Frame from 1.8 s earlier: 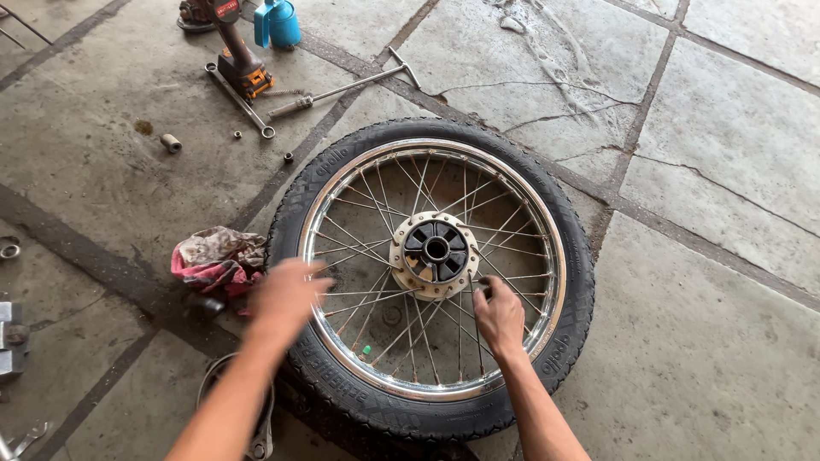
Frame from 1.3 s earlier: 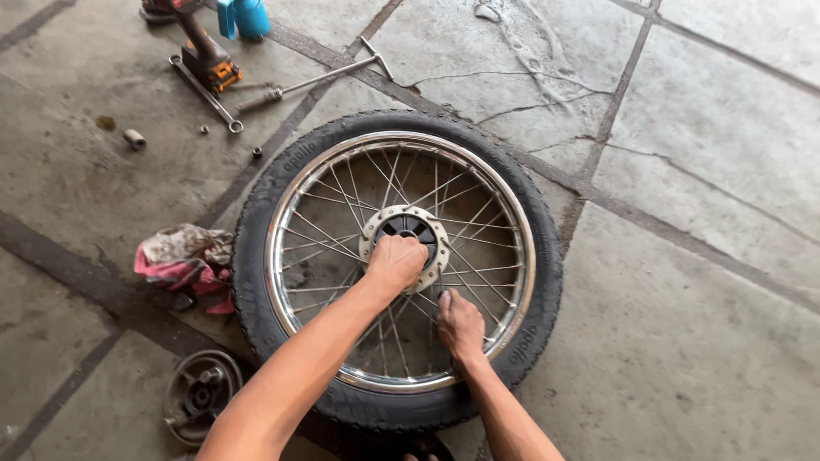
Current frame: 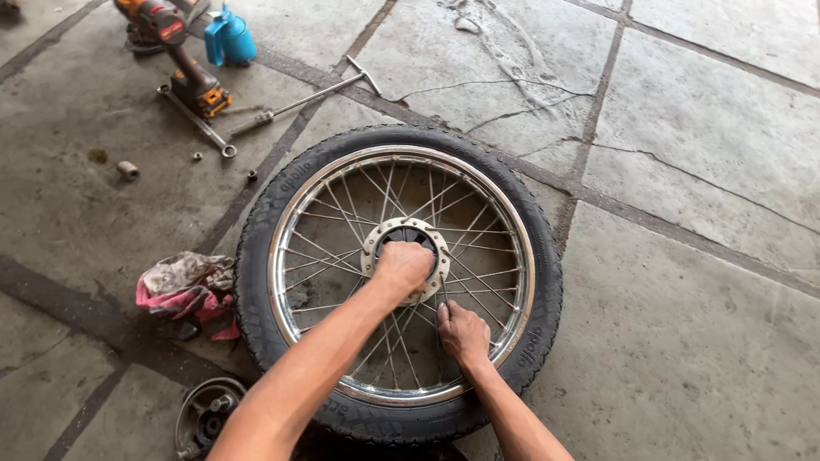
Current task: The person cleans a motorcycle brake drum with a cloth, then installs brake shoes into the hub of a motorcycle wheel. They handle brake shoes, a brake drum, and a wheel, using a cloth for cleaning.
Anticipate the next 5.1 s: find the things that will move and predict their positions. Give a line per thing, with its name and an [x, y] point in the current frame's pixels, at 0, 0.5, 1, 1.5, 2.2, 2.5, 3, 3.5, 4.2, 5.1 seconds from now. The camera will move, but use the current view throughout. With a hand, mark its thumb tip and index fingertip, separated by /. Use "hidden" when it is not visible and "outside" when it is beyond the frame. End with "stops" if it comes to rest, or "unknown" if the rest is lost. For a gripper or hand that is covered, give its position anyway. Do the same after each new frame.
black rubber damper block: hidden hidden [420, 264] [422, 268] [420, 258] [430, 266] [432, 276] [282, 263] [175, 413] [175, 413]
left hand: [413, 280]/[414, 273] [414, 279]/[415, 272] [416, 280]/[415, 275] [416, 281]/[420, 272] [401, 266]/[410, 245] [420, 266]/[427, 262] [413, 271]/[425, 266] [283, 266]/[283, 258] [382, 259]/[381, 245] [390, 258]/[386, 247]
right hand: [442, 305]/[448, 312] [441, 306]/[448, 314] [428, 275]/[441, 251] [433, 283]/[440, 254] [416, 269]/[419, 258] [455, 256]/[446, 258] [456, 266]/[458, 281] [483, 276]/[473, 277] [456, 291]/[447, 291] [461, 297]/[454, 295]

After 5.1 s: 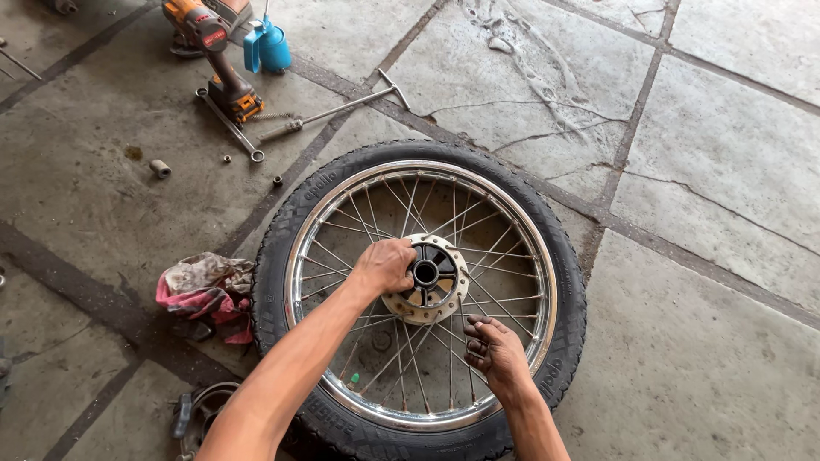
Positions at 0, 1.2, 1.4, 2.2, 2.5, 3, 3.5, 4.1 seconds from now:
black rubber damper block: [409, 260] [407, 280] [414, 288] [194, 382] stops
black rubber damper block: [439, 259] [439, 259] [439, 259] [439, 259] [441, 257] [441, 257] [442, 257] [358, 285]
left hand: [408, 275]/[405, 264] [402, 257]/[424, 278] [411, 297]/[411, 296] [396, 292]/[386, 277] [439, 264]/[439, 257] [447, 268]/[439, 263] [449, 240]/[430, 226] [348, 266]/[351, 283]
right hand: [478, 322]/[471, 319] [451, 300]/[436, 294] [449, 298]/[436, 292] [459, 320]/[452, 312] [472, 328]/[466, 320] [459, 327]/[452, 320] [479, 332]/[470, 327] [458, 322]/[448, 317]

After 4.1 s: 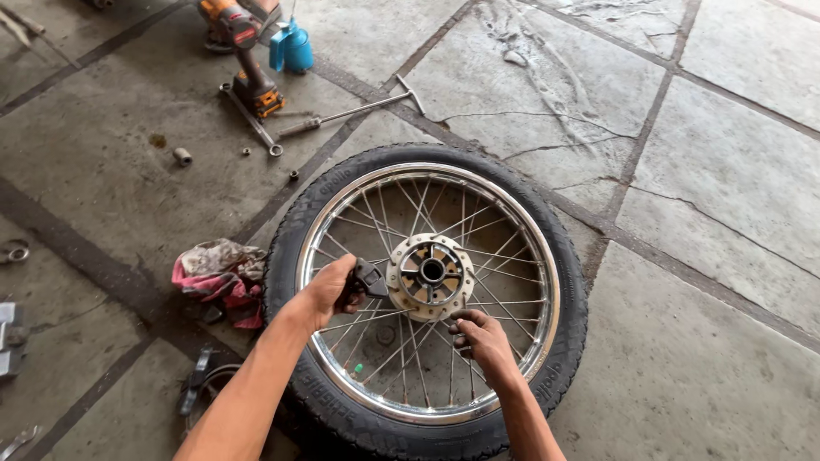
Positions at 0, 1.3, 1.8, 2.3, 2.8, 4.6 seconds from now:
spoked motorcycle wheel: [427, 297] [427, 297] [427, 297] [427, 297] [425, 290] [475, 258]
black rubber damper block: [368, 278] [446, 324] [445, 325] [435, 318] hidden hidden
left hand: [358, 260]/[360, 276] [405, 269]/[407, 261] [410, 251]/[406, 260] [335, 263]/[334, 274] [190, 384]/[152, 377] [265, 287]/[228, 252]
right hand: [461, 322]/[452, 317] [448, 322]/[443, 318] [447, 323]/[442, 320] [434, 309]/[428, 300] [316, 399]/[321, 337] [460, 320]/[475, 334]

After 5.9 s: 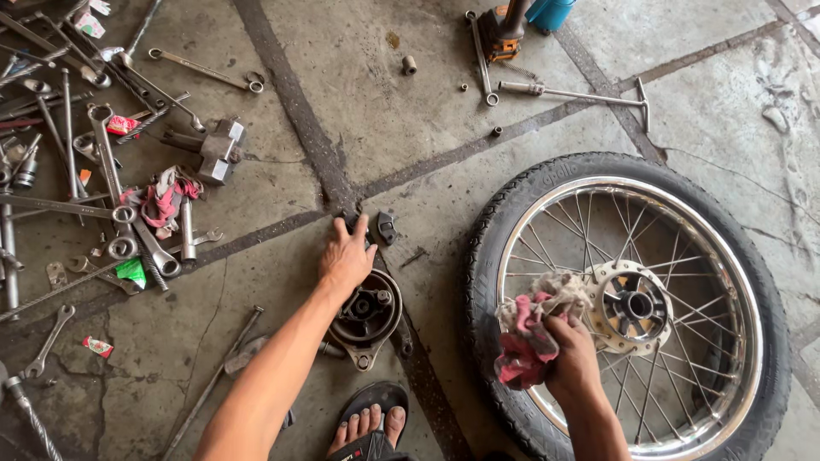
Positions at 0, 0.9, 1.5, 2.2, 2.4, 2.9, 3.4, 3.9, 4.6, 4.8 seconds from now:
black rubber damper block: [386, 228] [355, 231] hidden hidden hidden hidden hidden hidden hidden hidden
large pink and grey rag: [538, 329] [535, 331] [531, 326] [549, 329] [555, 316] [571, 274] [477, 268] [263, 135] [392, 157] [443, 170]
small pink and white rag: [167, 199] [167, 199] [167, 199] [167, 199] [167, 199] [167, 199] [167, 199] [164, 204] [160, 211] [156, 214]
left hand: [375, 251]/[361, 216] [342, 262]/[352, 238] [317, 384]/[314, 341] [427, 294]/[417, 277] [509, 285]/[499, 240] [585, 176]/[584, 188] [316, 178]/[309, 184] [197, 174]/[165, 156] [163, 186]/[150, 187] [134, 205]/[128, 198]
right hand: [548, 317]/[538, 307] [542, 322]/[530, 316] [535, 316]/[524, 308] [557, 316]/[547, 317] [581, 296]/[566, 291] [600, 242]/[596, 211] [470, 251]/[448, 221] [290, 112]/[276, 109] [409, 130]/[399, 131] [458, 144]/[445, 148]

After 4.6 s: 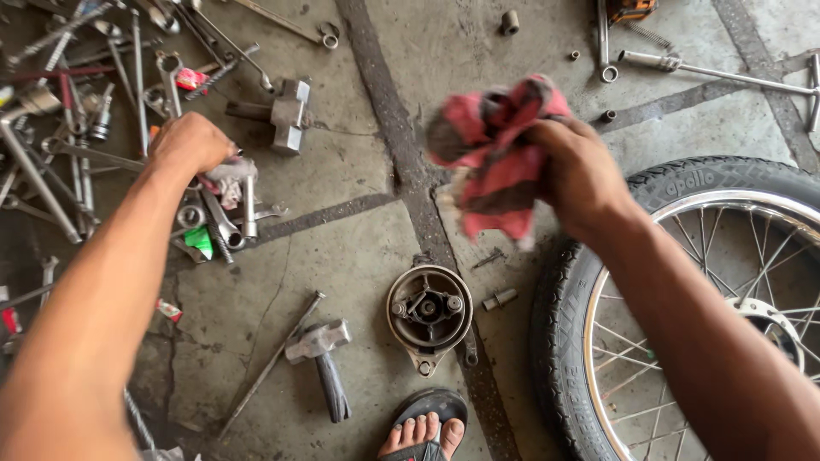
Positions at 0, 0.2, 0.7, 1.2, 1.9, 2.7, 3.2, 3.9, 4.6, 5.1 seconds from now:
large pink and grey rag: [497, 154] [572, 191] [608, 239] outside outside outside [790, 423] [729, 430] [702, 429] [566, 394]
small pink and white rag: [228, 177] [224, 181] [236, 175] [306, 210] stops
left hand: [232, 151]/[220, 149] [204, 169]/[198, 161] [284, 211]/[273, 201] [440, 142]/[442, 135] [674, 363]/[709, 346] [731, 391]/[770, 358] [681, 352]/[711, 332] [632, 302]/[648, 309] [570, 264]/[580, 272] [559, 295]/[546, 261]
right hand: [530, 126]/[514, 125] [590, 149]/[569, 151] [622, 194]/[604, 195] [805, 283]/[783, 235] [772, 386]/[777, 358] [765, 358]/[771, 340] [702, 360]/[678, 340] [603, 376]/[639, 337] [651, 375]/[658, 349] [529, 426]/[528, 388]

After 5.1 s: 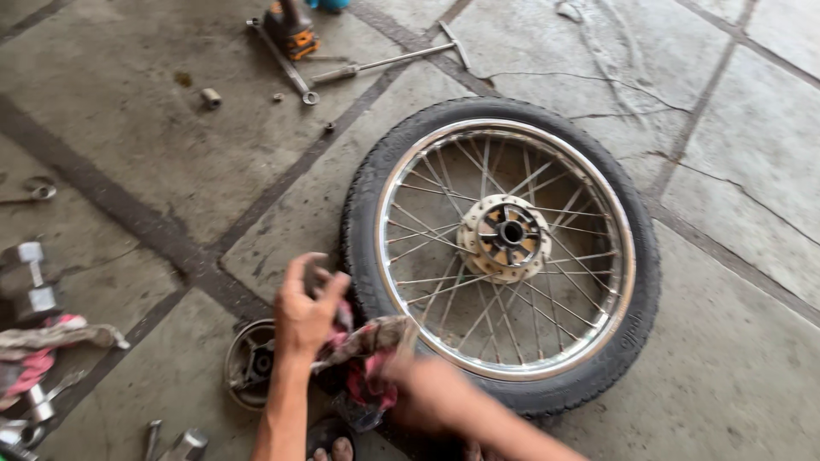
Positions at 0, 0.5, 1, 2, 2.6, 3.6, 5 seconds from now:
large pink and grey rag: [365, 352] [338, 345] [313, 335] [269, 363] stops
red-printed plastic parts packet: [360, 410] [346, 387] [373, 347] [407, 285] [415, 293] [410, 312] [422, 314]
left hand: [343, 279]/[322, 259] [329, 345]/[334, 316] [272, 352]/[265, 340] [413, 290]/[401, 269] [416, 297]/[409, 271] [406, 324]/[399, 314] [405, 263]/[423, 274]
right hand: [399, 395]/[380, 366] [357, 406]/[361, 372] [400, 324]/[372, 311] [442, 273]/[441, 273] [448, 280]/[443, 276] [452, 289]/[452, 274] [439, 299]/[434, 295]

